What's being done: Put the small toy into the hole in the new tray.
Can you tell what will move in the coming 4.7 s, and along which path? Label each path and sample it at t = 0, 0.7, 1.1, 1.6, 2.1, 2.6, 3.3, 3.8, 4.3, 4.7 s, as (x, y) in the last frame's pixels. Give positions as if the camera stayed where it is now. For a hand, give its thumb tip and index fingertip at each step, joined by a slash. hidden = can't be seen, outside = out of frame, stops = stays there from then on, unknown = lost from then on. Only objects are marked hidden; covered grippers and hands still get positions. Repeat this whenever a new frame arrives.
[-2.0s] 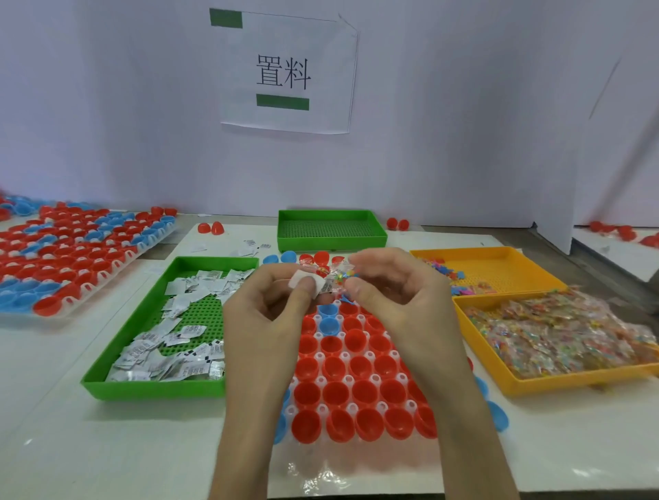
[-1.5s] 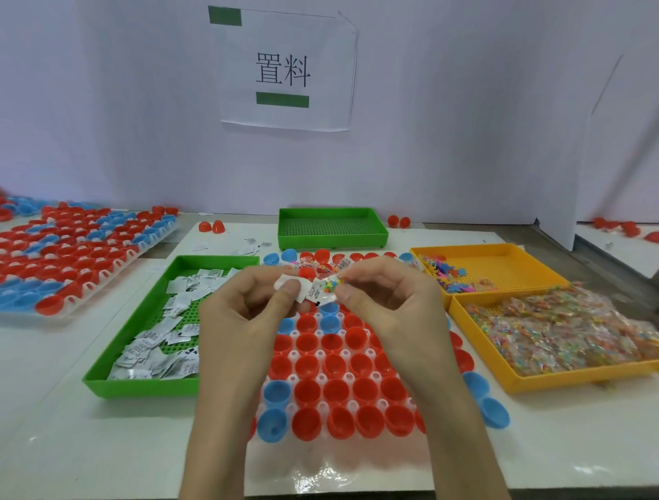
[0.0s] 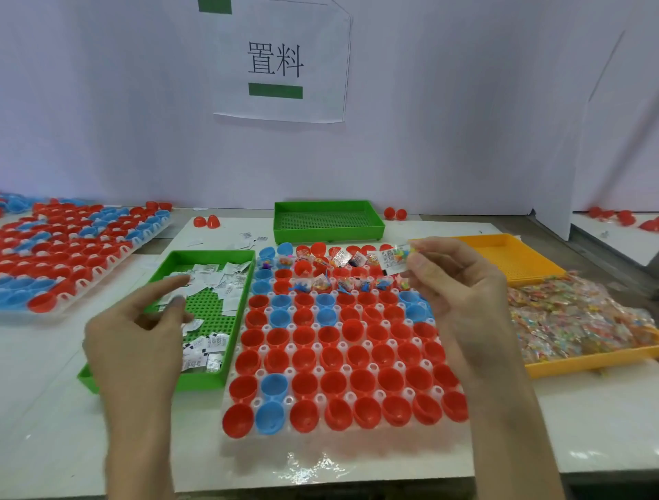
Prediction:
white paper slip: (392, 263) (333, 288) (314, 281) (306, 278) (316, 277) (334, 277) (320, 274) (324, 275) (326, 277) (311, 274)
clear packet of colorful beads: (399, 256) (337, 280) (323, 288) (314, 286) (327, 285) (336, 285) (317, 278) (326, 278) (324, 280) (308, 277)
small yellow toy: hidden hidden hidden hidden (433, 216) (396, 237) (334, 271) (337, 274) (339, 278) (322, 270)
left hand: (182, 294)/(182, 266) (332, 284)/(335, 269) (319, 288)/(324, 265) (309, 289)/(307, 260) (316, 285)/(313, 261) (324, 284)/(323, 269) (309, 270)/(310, 263) (325, 286)/(319, 270) (317, 288)/(313, 276) (304, 285)/(299, 272)
right hand: (413, 260)/(412, 247) (338, 290)/(346, 275) (388, 272)/(380, 257) (443, 270)/(447, 274) (435, 226)/(446, 214) (346, 270)/(335, 258) (315, 293)/(314, 265) (329, 286)/(326, 266) (320, 287)/(323, 264) (309, 286)/(313, 258)

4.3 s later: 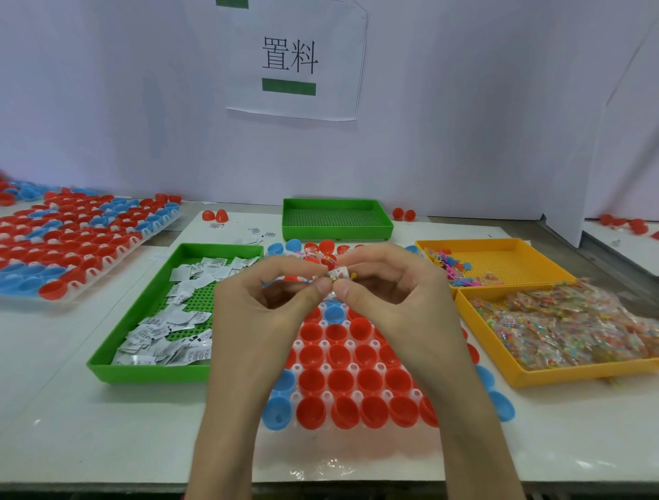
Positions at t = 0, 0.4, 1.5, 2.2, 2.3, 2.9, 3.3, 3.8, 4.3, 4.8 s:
white paper slip: (339, 274) (324, 271) hidden hidden hidden hidden hidden hidden hidden hidden
clear packet of colorful beads: (339, 276) (323, 273) (283, 277) (284, 281) stops
small yellow toy: (352, 275) (336, 267) hidden hidden hidden hidden hidden hidden hidden hidden
white paper slip: hidden hidden hidden hidden hidden (218, 336) (197, 293) (205, 273) (332, 297) (338, 308)
small dark blue toy: hidden hidden hidden hidden hidden hidden hidden (407, 221) (339, 312) (334, 311)
left hand: (330, 285)/(326, 272) (317, 281)/(313, 268) (182, 261)/(179, 250) (213, 306)/(226, 292) (215, 323)/(230, 308) (229, 337)/(239, 317) (207, 296)/(199, 278) (210, 273)/(207, 267) (331, 293)/(346, 284) (328, 321)/(337, 307)
right hand: (332, 284)/(336, 261) (322, 282)/(327, 255) (290, 272)/(274, 263) (288, 281)/(272, 271) (292, 281)/(273, 271) (449, 240)/(444, 239) (466, 268)/(467, 273) (423, 211)/(416, 226) (359, 314)/(362, 318) (432, 275)/(428, 273)

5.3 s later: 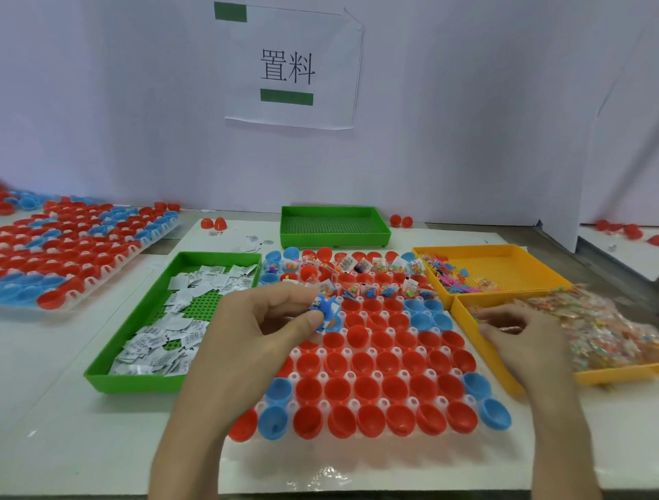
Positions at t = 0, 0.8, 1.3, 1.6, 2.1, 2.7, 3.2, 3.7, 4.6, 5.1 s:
white paper slip: (329, 312) (354, 310) (330, 317) (328, 276) hidden hidden hidden hidden hidden hidden
small dark blue toy: (326, 310) (352, 308) (331, 313) (325, 280) (260, 273) (260, 291) (261, 291) (263, 290) (263, 290) hidden
clear packet of colorful beads: hidden (350, 292) (330, 298) (328, 268) hidden hidden hidden hidden hidden hidden
white paper slip: hidden hidden hidden hidden hidden hidden hidden (168, 323) (191, 292) (270, 273)
small pink toy: hidden hidden hidden hidden hidden hidden hidden hidden (440, 239) (358, 268)
left hand: (319, 319)/(326, 301) (344, 319)/(346, 302) (338, 322)/(330, 288) (253, 285)/(254, 277) (209, 336)/(217, 309) (208, 346)/(219, 322) (203, 338)/(217, 323) (185, 319)/(199, 302) (195, 303)/(183, 283) (265, 270)/(265, 259)
right hand: (479, 324)/(477, 318) (355, 294)/(353, 280) (331, 324)/(333, 289) (328, 282)/(334, 254) (276, 275)/(250, 266) (263, 295)/(251, 280) (263, 292)/(249, 280) (390, 220)/(386, 219) (437, 227)/(436, 225) (365, 252)/(359, 248)

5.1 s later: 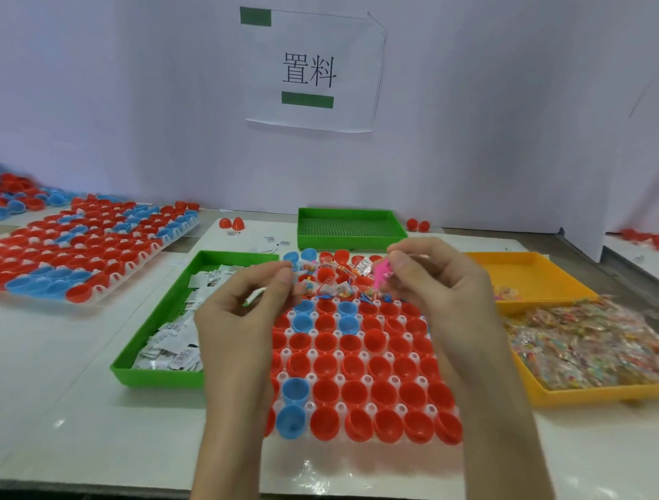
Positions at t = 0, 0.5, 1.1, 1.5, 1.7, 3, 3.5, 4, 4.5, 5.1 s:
white paper slip: (295, 275) (361, 274) (334, 267) (320, 267) (328, 270) (392, 292) (379, 297) (304, 285) (295, 286) (278, 307)
small pink toy: (382, 272) (357, 272) (332, 264) (319, 265) (327, 268) (392, 290) (385, 299) (328, 290) (294, 284) (282, 309)
clear packet of colorful beads: hidden hidden hidden hidden (525, 324) (402, 274) (391, 287) (307, 281) (298, 290) hidden
left hand: (291, 272)/(290, 261) (348, 270)/(351, 253) (325, 273)/(319, 254) (312, 273)/(303, 251) (322, 277)/(309, 254) (403, 302)/(376, 275) (390, 305)/(383, 287) (322, 304)/(307, 294) (228, 311)/(233, 301) (230, 337)/(240, 325)
right hand: (390, 257)/(384, 252) (378, 265)/(367, 253) (494, 311)/(491, 298) (511, 326)/(506, 318) (525, 321)/(524, 313) (405, 278)/(410, 265) (389, 294)/(408, 277) (316, 284)/(310, 272) (292, 272)/(282, 271) (276, 298)/(269, 298)

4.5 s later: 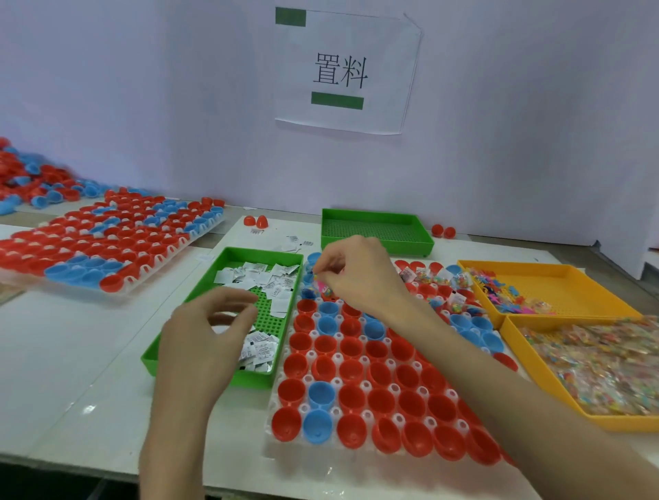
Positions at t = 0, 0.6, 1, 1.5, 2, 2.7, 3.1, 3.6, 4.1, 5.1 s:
white paper slip: (323, 288) (306, 308) (306, 313) (306, 318) (306, 324) (306, 324) hidden hidden hidden hidden
small pink toy: (321, 286) (309, 310) hidden hidden hidden hidden hidden hidden hidden hidden
clear packet of colorful beads: (327, 292) hidden hidden hidden (306, 324) (306, 324) hidden hidden hidden hidden
white paper slip: hidden hidden (232, 329) (237, 307) (250, 303) (307, 300) (331, 300) (392, 301) (427, 327) (409, 329)
small light blue toy: hidden hidden hidden hidden hidden hidden hidden (474, 259) (409, 305) (409, 307)
left hand: (257, 309)/(263, 300) (256, 336)/(267, 324) (250, 329)/(248, 313) (250, 301)/(242, 294) (259, 302)/(259, 293) (308, 295)/(309, 291) (332, 291)/(329, 286) (391, 295)/(392, 290) (430, 321)/(427, 304) (409, 320)/(414, 313)
right hand: (320, 273)/(310, 272) (303, 299)/(297, 299) (299, 313)/(294, 313) (296, 320)/(296, 312) (462, 250)/(455, 253) (512, 294)/(512, 290) (504, 301)/(509, 294) (483, 250)/(495, 230) (433, 309)/(440, 292) (545, 362)/(532, 351)

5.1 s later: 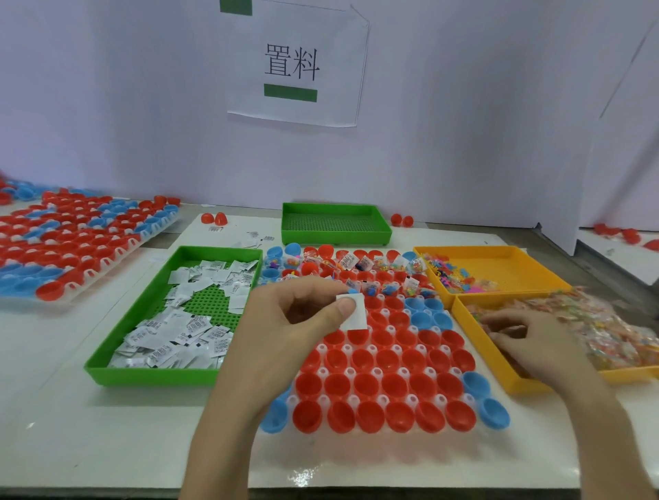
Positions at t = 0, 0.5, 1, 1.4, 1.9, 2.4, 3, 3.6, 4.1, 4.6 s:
white paper slip: (353, 312) (355, 303) (356, 274) (360, 280) (361, 285) (359, 293) (325, 281) (285, 313) (280, 316) hidden
small light blue toy: (352, 292) (352, 283) (339, 260) (345, 266) (345, 270) (344, 282) (311, 280) (283, 317) (282, 320) (281, 314)
clear packet of colorful beads: hidden (493, 289) (369, 288) (364, 277) (364, 276) (359, 291) (326, 278) hidden hidden hidden
left hand: (353, 304)/(357, 297) (353, 293)/(359, 280) (361, 271)/(352, 266) (358, 285)/(351, 281) (366, 297)/(352, 289) (362, 302)/(349, 291) (324, 292)/(323, 281) (214, 320)/(226, 303) (229, 340)/(237, 316) (220, 339)/(233, 311)
right hand: (489, 335)/(477, 326) (505, 286)/(494, 285) (378, 292)/(376, 281) (375, 280)/(377, 272) (374, 276)/(378, 276) (366, 290)/(384, 285) (332, 285)/(331, 266) (285, 308)/(281, 305) (281, 315)/(280, 313) (282, 312)/(271, 310)

